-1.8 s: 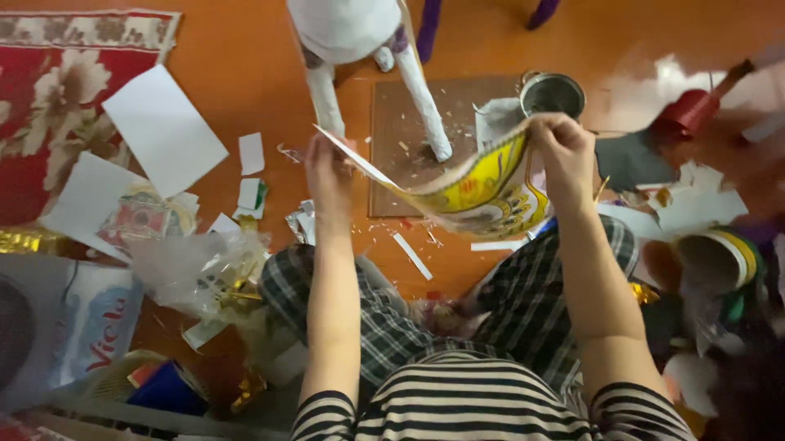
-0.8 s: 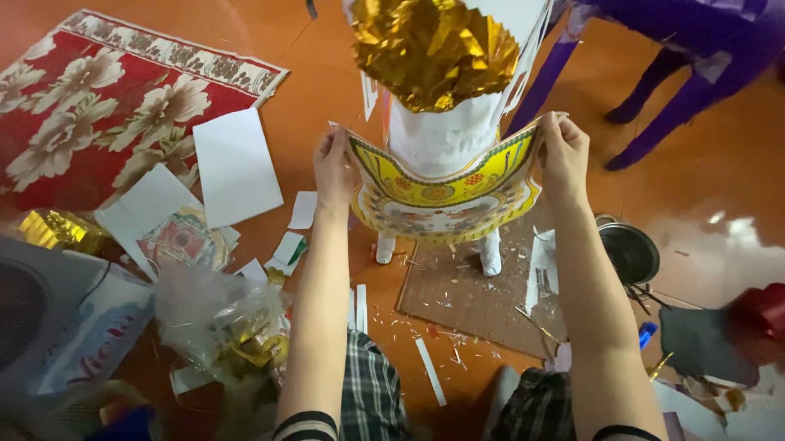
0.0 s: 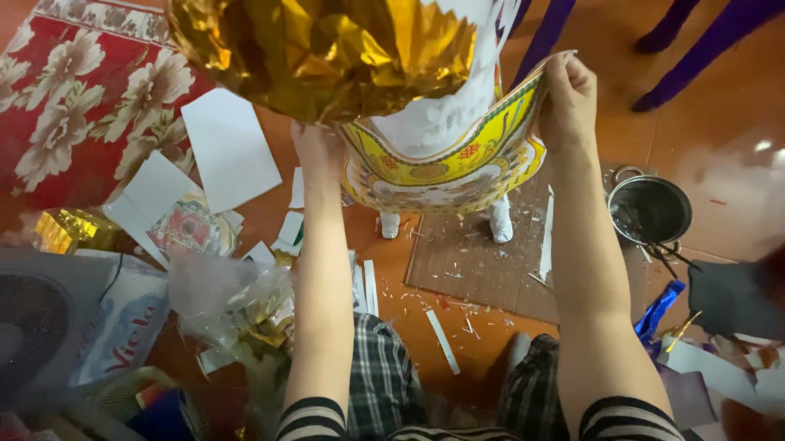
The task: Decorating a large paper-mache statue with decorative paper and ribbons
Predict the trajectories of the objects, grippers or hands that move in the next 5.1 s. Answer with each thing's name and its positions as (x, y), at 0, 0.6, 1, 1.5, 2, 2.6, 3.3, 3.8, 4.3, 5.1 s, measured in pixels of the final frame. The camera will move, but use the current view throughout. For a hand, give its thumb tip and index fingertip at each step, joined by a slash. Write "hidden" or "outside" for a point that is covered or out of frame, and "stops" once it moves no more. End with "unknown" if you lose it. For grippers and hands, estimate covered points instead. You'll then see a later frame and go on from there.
yellow patterned decorative paper: (435, 175) (431, 181) (435, 182) (435, 180) (434, 178) (441, 161) (426, 157) (419, 162) (429, 179) (416, 169)
left hand: (331, 108)/(323, 103) (348, 96)/(337, 84) (354, 88)/(340, 74) (364, 76)/(355, 50) (369, 76)/(364, 59) (331, 164)/(324, 156) (491, 213)/(499, 192) (491, 187)/(483, 159) (430, 279)/(426, 269) (383, 209)/(376, 195)
right hand: (555, 56)/(545, 79) (514, 48)/(508, 68) (496, 42)/(490, 52) (488, 45)/(485, 52) (507, 45)/(508, 66) (542, 90)/(541, 108) (489, 173)/(498, 151) (487, 177)/(496, 155) (523, 106)/(512, 112) (462, 250)/(461, 242)

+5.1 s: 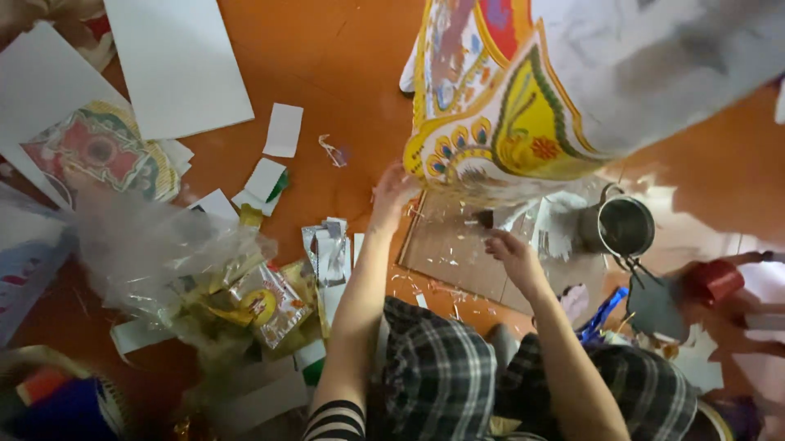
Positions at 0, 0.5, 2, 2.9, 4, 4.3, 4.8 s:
yellow patterned decorative paper: (503, 147) (499, 134) (514, 127) (491, 146) (492, 146) (522, 140) (514, 152)
left hand: (425, 182)/(414, 163) (409, 161)/(411, 161) (414, 154)/(405, 137) (410, 156)/(407, 141) (415, 150)/(406, 133) (418, 159)/(411, 139) (414, 153)/(404, 141)
right hand: (496, 240)/(491, 231) (451, 245)/(439, 226) (430, 169)/(437, 125) (516, 75)/(508, 62) (464, 134)/(471, 93) (425, 156)/(437, 147) (574, 224)/(575, 229)

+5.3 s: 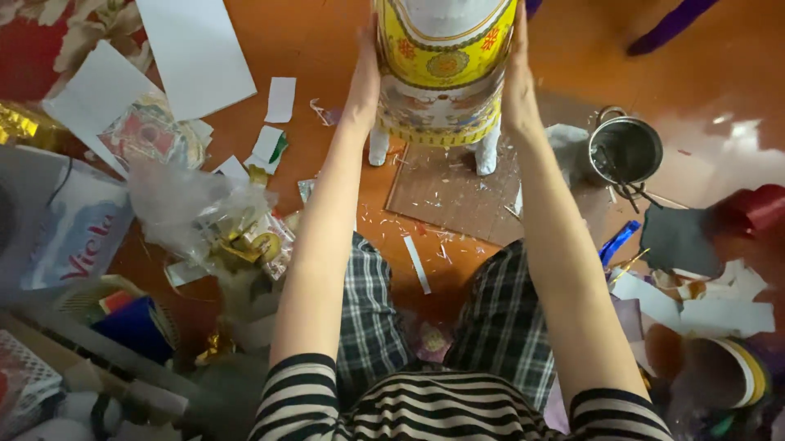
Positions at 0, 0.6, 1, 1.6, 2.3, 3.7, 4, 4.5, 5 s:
yellow patterned decorative paper: (442, 83) (441, 86) (441, 87) (491, 63) stops
blue foil strip with white back: (617, 243) (617, 243) (617, 243) (617, 243) (617, 243) (508, 212) (514, 214) stops
thin glue brush: (630, 196) (630, 196) (630, 196) (630, 196) (630, 196) (630, 196) (627, 181) (574, 203) (512, 242)
left hand: (359, 30)/(378, 9) (405, 127)/(390, 96) (395, 125)/(377, 106) (446, 195)/(447, 181) (475, 266)/(475, 257) (450, 204)/(450, 209) (452, 206)/(452, 208) (450, 211)/(445, 210) (444, 217)/(441, 217)
right hand: (528, 38)/(529, 1) (476, 141)/(483, 103) (489, 148)/(499, 125) (570, 172)/(573, 181) (617, 278)/(621, 278) (584, 194)/(585, 181) (618, 201)/(618, 186) (573, 219)/(567, 212) (514, 268)/(511, 253)

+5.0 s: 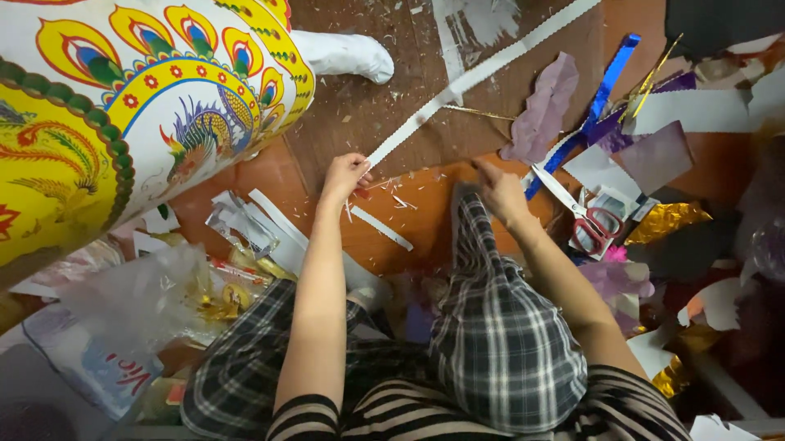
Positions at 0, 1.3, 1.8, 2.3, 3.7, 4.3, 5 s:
blue foil strip with white back: (460, 86) (441, 98) (439, 102) (431, 123) (430, 124) (459, 95) (453, 97)
thin glue brush: (466, 145) (562, 48) (551, 18) (534, 63) (605, 29) (553, 41) (474, 147)
left hand: (371, 163)/(370, 161) (360, 183)/(363, 185) (352, 198)/(353, 195) (340, 216)/(337, 205) (352, 201)/(354, 194) (416, 152)/(412, 135) (427, 104)/(434, 101)
right hand: (481, 178)/(471, 159) (572, 88)/(572, 43) (568, 67)/(564, 49) (553, 109)/(546, 95) (577, 76)/(584, 47) (549, 102)/(542, 84) (500, 188)/(491, 167)

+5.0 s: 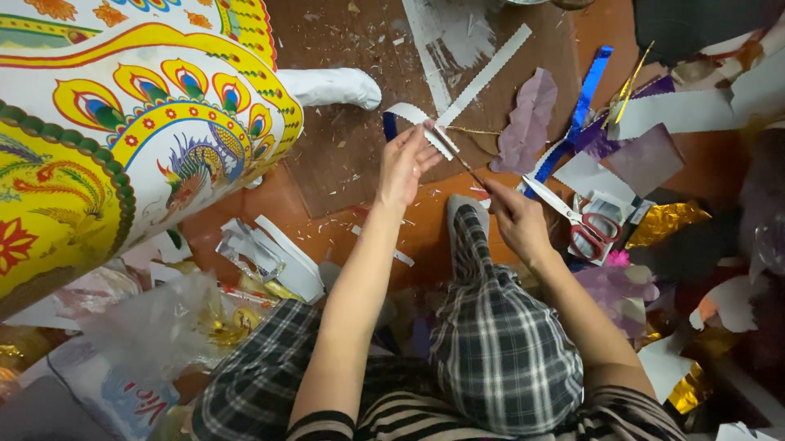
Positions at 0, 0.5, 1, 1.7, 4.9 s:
blue foil strip with white back: (444, 120) (440, 121) (431, 129) (435, 136) hidden
thin glue brush: (464, 164) (461, 166) (563, 65) (549, 15) (549, 15)
left hand: (420, 128)/(427, 125) (417, 125)/(424, 123) (409, 133)/(412, 132) (420, 166)/(408, 145) outside
right hand: (494, 201)/(484, 182) (492, 206)/(482, 187) (569, 123)/(571, 88) (445, 188)/(439, 191) unknown

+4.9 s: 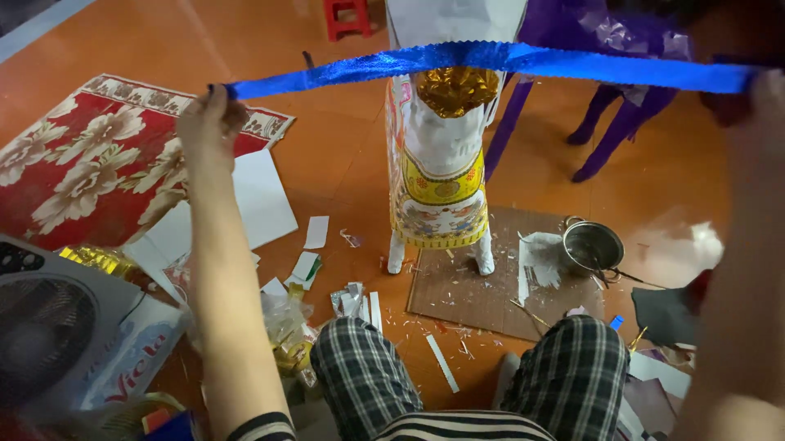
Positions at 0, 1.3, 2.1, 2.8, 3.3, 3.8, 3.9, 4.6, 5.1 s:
blue foil strip with white back: (472, 56) (428, 96) (424, 100) (439, 85) (457, 74) hidden hidden hidden hidden
left hand: (220, 83)/(227, 92) (393, 93)/(399, 91) (398, 84)/(405, 90) (411, 83)/(422, 84) (405, 71)/(421, 71) (341, 200)/(339, 197) (325, 240)/(317, 240) (314, 377)/(311, 383) (383, 306)/(371, 304)
right hand: (754, 73)/(746, 82) (483, 83)/(484, 98) (479, 91)/(481, 85) (486, 107)/(477, 91) (491, 99)/(480, 90) (512, 203)/(511, 196) (505, 240)/(505, 231) (496, 290)/(495, 289) (479, 304)/(481, 300)

